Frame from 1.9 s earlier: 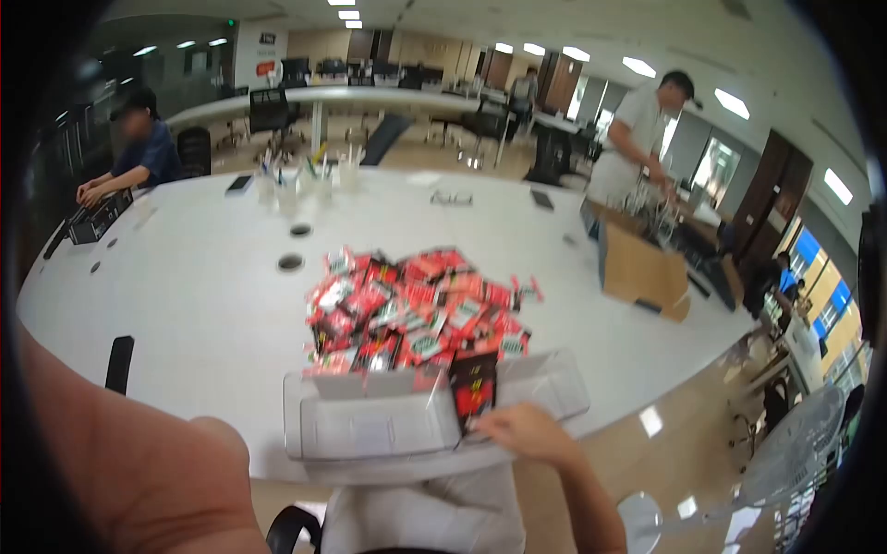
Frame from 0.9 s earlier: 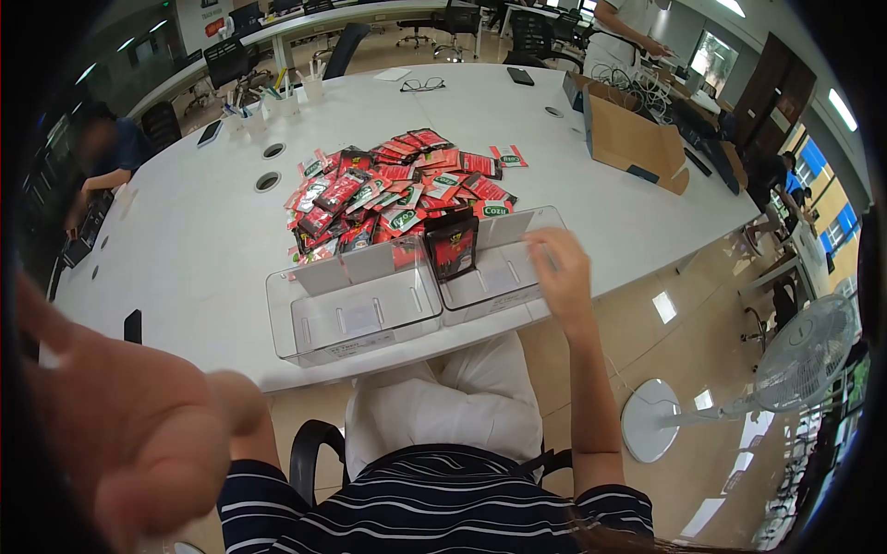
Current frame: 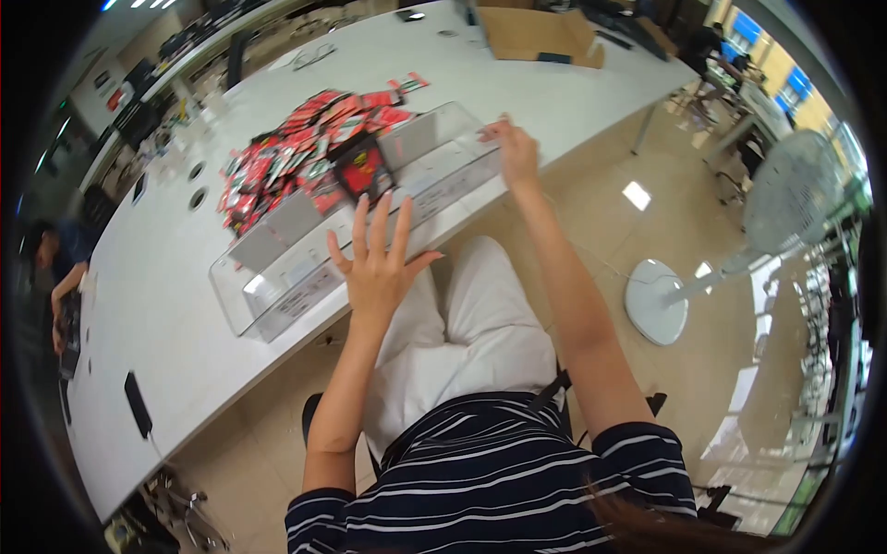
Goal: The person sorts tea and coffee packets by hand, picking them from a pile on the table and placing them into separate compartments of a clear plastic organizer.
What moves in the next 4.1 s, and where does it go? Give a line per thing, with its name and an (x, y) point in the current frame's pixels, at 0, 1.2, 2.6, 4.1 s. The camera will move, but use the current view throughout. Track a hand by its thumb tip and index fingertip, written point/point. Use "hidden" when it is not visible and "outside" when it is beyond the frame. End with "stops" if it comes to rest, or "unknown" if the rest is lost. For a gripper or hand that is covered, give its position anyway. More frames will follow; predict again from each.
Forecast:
left hand: (438, 253)/(401, 202) (433, 237)/(399, 197) (273, 172)/(290, 136) (290, 165)/(292, 152)

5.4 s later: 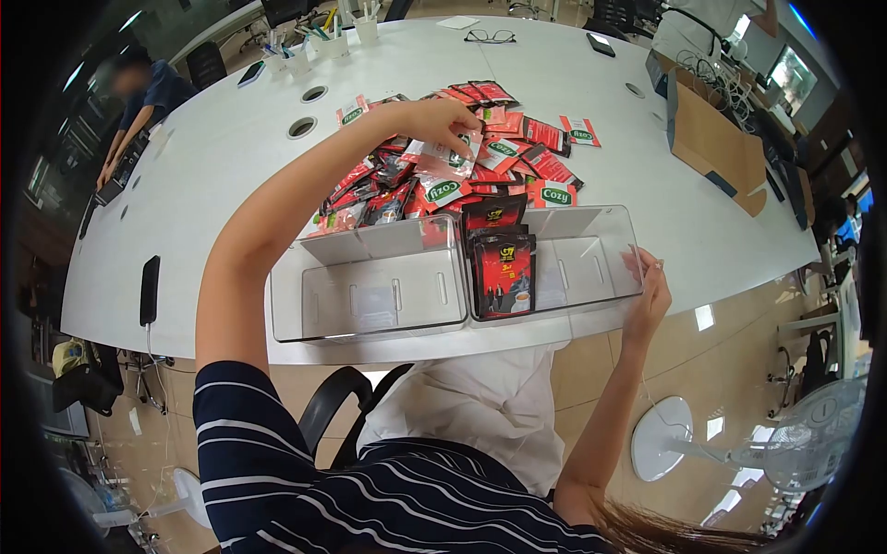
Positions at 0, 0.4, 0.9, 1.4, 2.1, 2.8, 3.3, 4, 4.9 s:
clear plastic bin: (367, 280) (367, 280) (367, 280) (367, 280) (372, 280) (448, 267) (486, 261) (484, 269) (484, 269)
clear plastic bin with coffee packets: (554, 263) (554, 263) (554, 263) (554, 263) (552, 262) (610, 259) (635, 252) (643, 252) (643, 252)
bunch of pink Cozy tea packets: (446, 155) (444, 155) (455, 107) (362, 77) (256, 290) (326, 259) (379, 242) (451, 311) (426, 245)
left hand: (465, 157)/(465, 142) (466, 161)/(469, 151) (473, 86)/(468, 82) (333, 68)/(334, 67) (222, 284)/(233, 263) (283, 257)/(304, 224) (335, 241)/(356, 213) (446, 317)/(435, 304) (404, 279)/(409, 213)
right hand: (659, 263)/(636, 248) (657, 263)/(636, 249) (658, 264)/(635, 250) (656, 288)/(652, 260) (644, 276)/(655, 245) (691, 277)/(698, 251) (706, 266)/(710, 245) (461, 324)/(474, 282) (441, 248)/(438, 216)

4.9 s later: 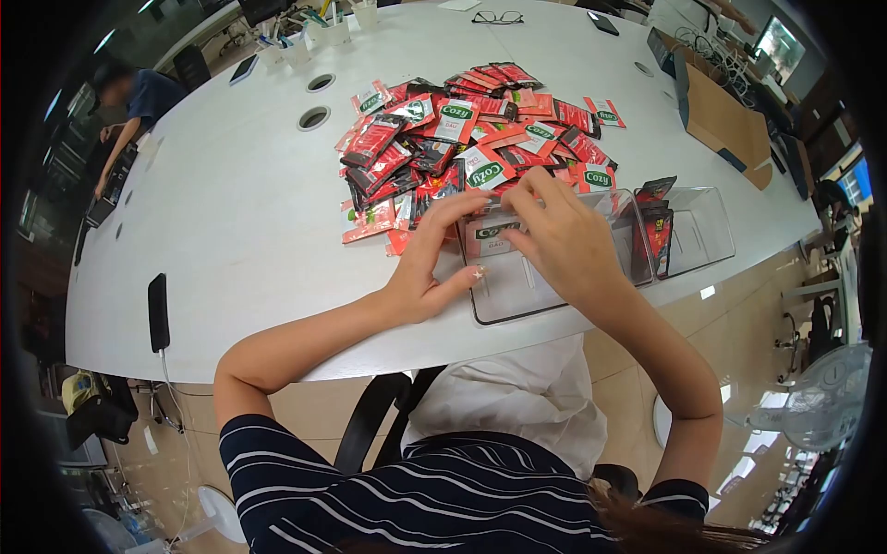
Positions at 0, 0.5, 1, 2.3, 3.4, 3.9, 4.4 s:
red-orange tea packet with leaf picture: (485, 169) (485, 169) (485, 169) (495, 160) (505, 127) (516, 129) (578, 289)
left hand: (479, 274)/(482, 203) (465, 243)/(468, 195) (468, 248)/(471, 200) (477, 173)/(493, 154) (484, 133)/(495, 110) (500, 142)/(516, 108) (551, 283)/(606, 246)
right hand: (512, 238)/(513, 206) (517, 226)/(524, 177) (518, 226)/(522, 179) (578, 303)/(580, 277) unknown

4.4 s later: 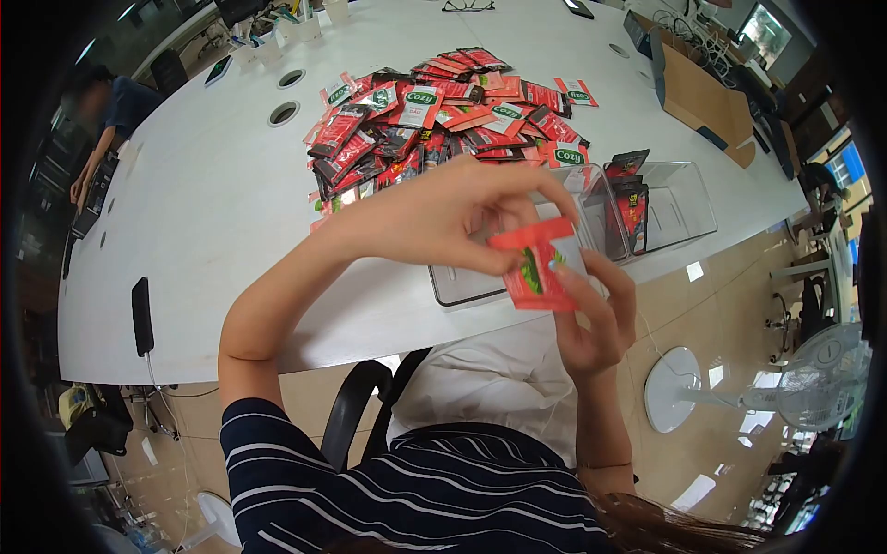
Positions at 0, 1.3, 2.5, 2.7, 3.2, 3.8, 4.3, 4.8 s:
red-orange tea packet with leaf picture: (539, 265) (507, 169) (431, 138) stops
pink Cozy tea packet: hidden hidden hidden hidden hidden (360, 223) (361, 223) (455, 167)
pink Cozy tea packet: (340, 93) (340, 93) (327, 104) (319, 105) (311, 190) (323, 180) (316, 174) (309, 174)
pink Cozy tea packet: (340, 209) (340, 209) (340, 209) (340, 209) (348, 205) (310, 190) (298, 194) (288, 194)
left hand: (507, 258)/(565, 216) (474, 147)/(498, 108) (340, 97)/(352, 83) (327, 92)/(332, 82) (317, 199)/(320, 174) (307, 204)/(309, 185) (289, 182)/(300, 183) (289, 180)/(298, 173)
right hand: (561, 284)/(568, 266) (552, 275)/(570, 250) (531, 287)/(532, 260) (530, 288)/(531, 260) (511, 301)/(509, 276) (379, 273)/(398, 261) (368, 245)/(392, 237) (473, 171)/(457, 121)

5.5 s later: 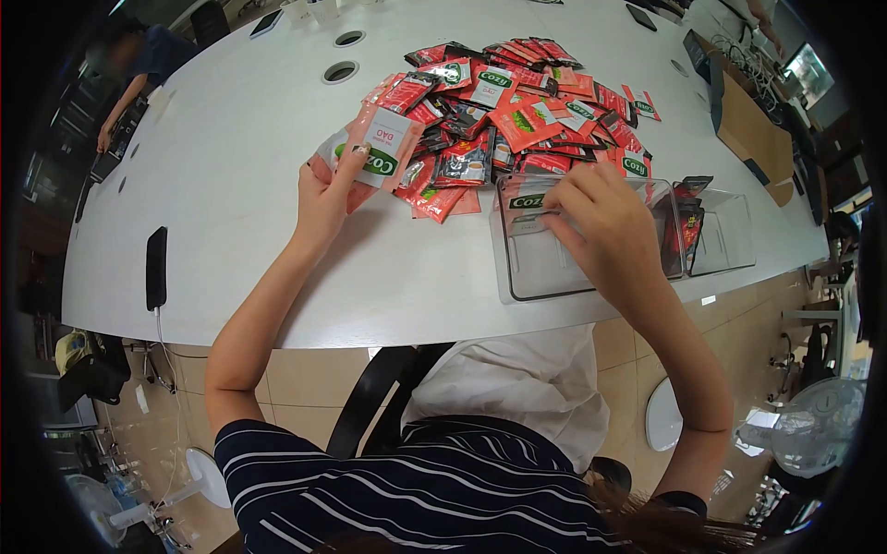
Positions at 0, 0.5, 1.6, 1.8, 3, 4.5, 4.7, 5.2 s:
pink Cozy tea packet: (383, 148) (409, 177) (590, 147) (631, 165) (598, 252) (532, 213) (532, 213) (543, 194)
pink Cozy tea packet: (342, 163) (359, 182) (375, 191) (372, 185) (387, 167) (405, 183) (407, 181) (424, 208)
left hand: (362, 146)/(371, 142) (390, 178)/(393, 159) (379, 167)/(382, 128) (377, 164)/(377, 127) (400, 188)/(380, 114) (395, 181)/(400, 140) (390, 179)/(389, 137) (394, 210)/(388, 190)
right hand: (554, 223)/(560, 205) (547, 216)/(552, 173) (600, 170)/(605, 123) (617, 194)/(616, 147) (614, 256)/(594, 230) (545, 221)/(531, 170) (539, 222)/(533, 176) (472, 285)/(460, 237)

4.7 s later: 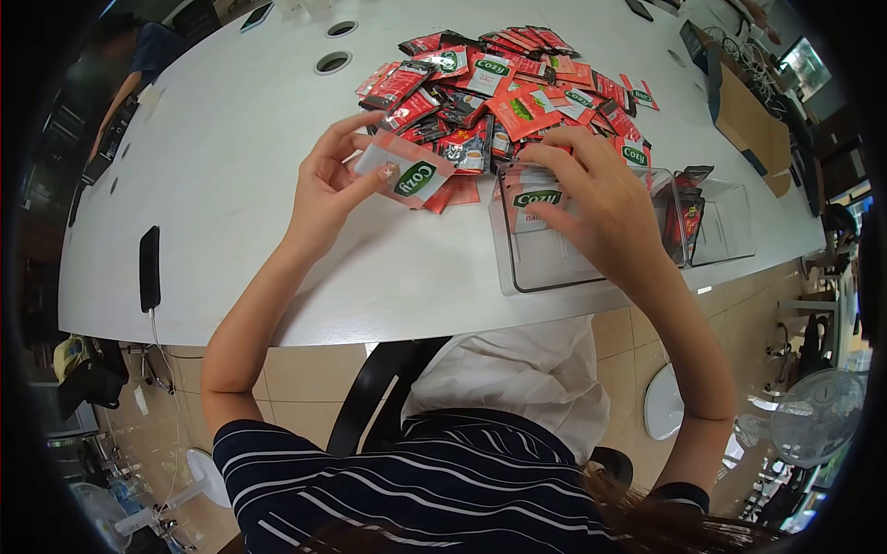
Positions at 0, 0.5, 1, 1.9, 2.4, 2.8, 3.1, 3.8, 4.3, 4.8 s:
pink Cozy tea packet: (535, 202) (548, 182) (548, 182) hidden hidden hidden hidden hidden hidden hidden
pink Cozy tea packet: (403, 170) (422, 198) (561, 210) (534, 211) stops
bunch of red and black coffee packets: hidden (410, 119) (410, 119) (410, 119) (410, 119) (415, 106) (424, 106) (616, 288) (619, 326) (651, 336)
red and black coffee packet: hidden hidden hidden hidden hidden hidden (458, 101) (679, 232) (753, 224) (685, 223)
left hand: (387, 169)/(385, 125) (391, 201)/(384, 180) (410, 205)/(415, 182) (403, 200)/(408, 185) (389, 163)/(392, 132) (405, 139)/(403, 83) (382, 131)/(392, 84) (586, 309)/(592, 272) (608, 337)/(626, 298) (632, 341)/(657, 295)
right hand: (541, 211)/(536, 164) (475, 277)/(462, 228) (588, 217)/(589, 202) (553, 221)/(576, 198) (617, 228)/(625, 227) (696, 281)/(695, 280) (698, 297)/(698, 296) (692, 324)/(705, 294) (752, 236)/(757, 220) (692, 252)/(697, 214)

